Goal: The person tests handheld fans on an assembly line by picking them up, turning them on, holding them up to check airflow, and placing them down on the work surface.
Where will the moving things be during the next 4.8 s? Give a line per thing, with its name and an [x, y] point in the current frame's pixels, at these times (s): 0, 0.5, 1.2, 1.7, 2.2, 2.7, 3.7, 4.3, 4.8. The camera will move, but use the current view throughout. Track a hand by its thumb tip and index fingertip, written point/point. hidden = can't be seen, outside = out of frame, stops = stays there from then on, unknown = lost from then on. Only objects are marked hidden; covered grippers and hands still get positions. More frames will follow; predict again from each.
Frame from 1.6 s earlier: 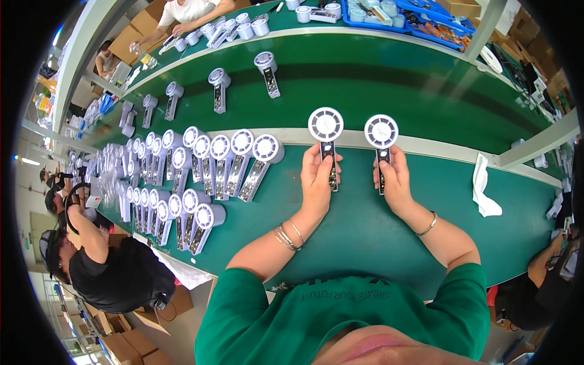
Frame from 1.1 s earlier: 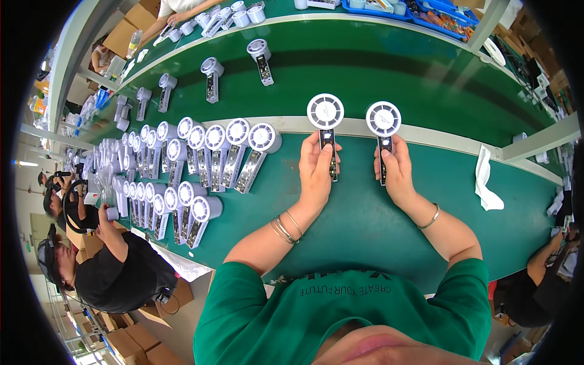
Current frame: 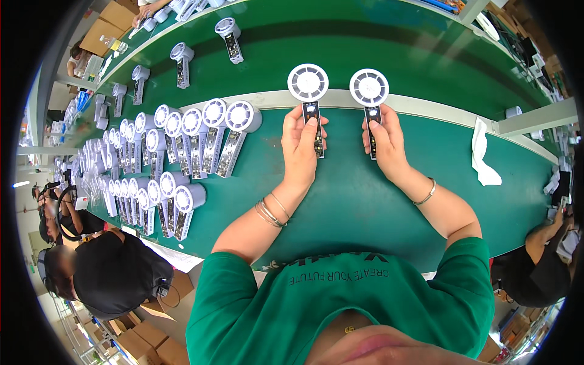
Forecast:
lavender handheld fan with open handle: [310, 102] [311, 104] [237, 119] [193, 153] [291, 191] [288, 202] [206, 148] [128, 271] [289, 174]
lavender handheld fan with open handle: [371, 106] [372, 108] [422, 86] [561, 220] [409, 201] [414, 186] [565, 239] [544, 303] [397, 178]
left hand: [312, 119]/[311, 108] [312, 121]/[311, 109] [262, 147]/[222, 116] [236, 220]/[210, 173] [284, 213]/[285, 190] [279, 219]/[279, 193] [228, 202]/[210, 167] [198, 187]/[156, 169] [283, 194]/[284, 171]

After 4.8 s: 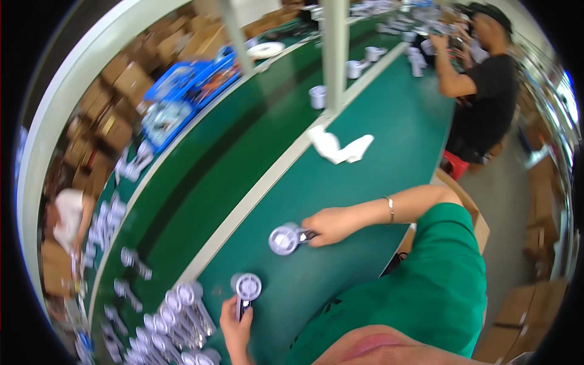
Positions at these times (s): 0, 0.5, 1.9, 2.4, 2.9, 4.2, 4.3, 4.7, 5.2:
lavender handheld fan with open handle: [245, 297] [130, 334] [129, 310] outside [151, 238] [170, 200] [168, 202] [154, 225] [154, 225]
lavender handheld fan with open handle: [296, 238] [477, 158] [275, 151] [307, 255] [191, 183] [199, 158] [198, 159] [175, 188] [175, 188]
left hand: [252, 310]/[240, 297] [158, 329]/[144, 321] [163, 302]/[132, 304] outside/[150, 359] [165, 246]/[156, 237] [179, 198]/[179, 205] [172, 201]/[173, 207] [122, 300]/[114, 280] unknown
right hand: [312, 244]/[311, 233] [383, 203]/[378, 152] [303, 136]/[269, 146] [299, 245]/[288, 203] [205, 193]/[197, 184] [202, 168]/[209, 157] [198, 166]/[206, 156] [205, 187]/[202, 143] [311, 334]/[253, 285]

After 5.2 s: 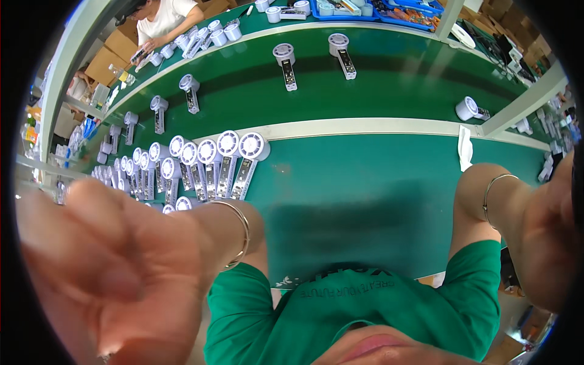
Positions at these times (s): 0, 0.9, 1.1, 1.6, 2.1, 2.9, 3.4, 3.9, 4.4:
lavender handheld fan with open handle: [471, 109] [471, 109] [471, 109] [471, 109] [443, 110] [323, 149] [338, 169] [350, 167] [338, 166]
lavender handheld fan with open handle: [523, 125] [523, 125] [523, 125] [523, 125] [523, 125] [523, 125] [523, 125] [492, 111] [462, 91]

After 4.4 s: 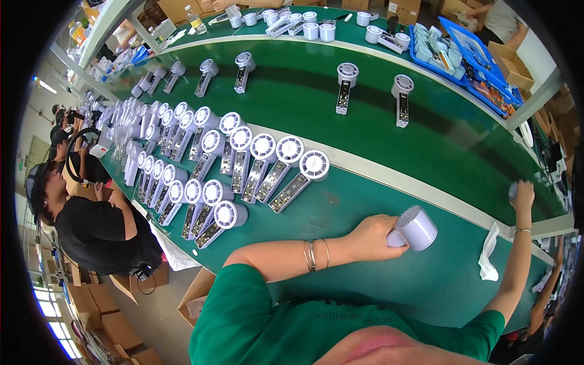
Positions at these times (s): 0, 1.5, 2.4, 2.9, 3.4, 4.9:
lavender handheld fan with open handle: [410, 231] [399, 166] [402, 167] [402, 168] stops
lavender handheld fan with open handle: [515, 191] [483, 209] [481, 211] [479, 209] [476, 209] [450, 207]
left hand: [403, 249]/[403, 233] [390, 175]/[392, 172] [392, 179]/[396, 177] unknown
right hand: [516, 197]/[520, 187] [432, 188]/[429, 178] [428, 192]/[429, 179] [430, 193]/[433, 178] stops

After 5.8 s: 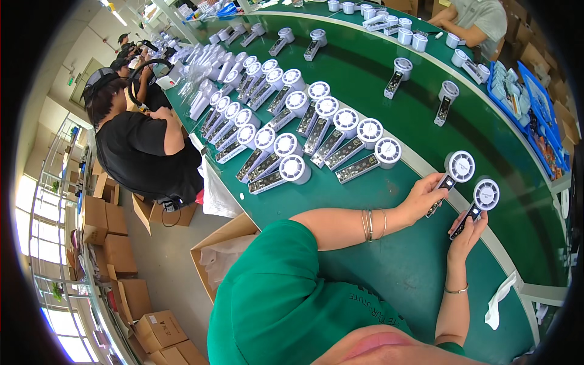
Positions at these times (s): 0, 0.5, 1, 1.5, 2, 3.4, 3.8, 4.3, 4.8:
lavender handheld fan with open handle: [452, 178] [449, 178] [447, 177] [447, 175] [447, 176] [443, 180] [393, 214] [374, 241] [361, 248]
lavender handheld fan with open handle: [478, 206] [478, 206] [472, 208] [474, 202] [475, 202] [476, 208] [458, 276] [446, 294] [448, 297]
right hand: [471, 217]/[479, 205] [469, 215]/[478, 204] [466, 218]/[477, 205] [468, 214]/[475, 204] [468, 214]/[475, 204] [461, 218]/[472, 212] [450, 296]/[461, 279] [440, 314]/[451, 297] [440, 317]/[451, 301]

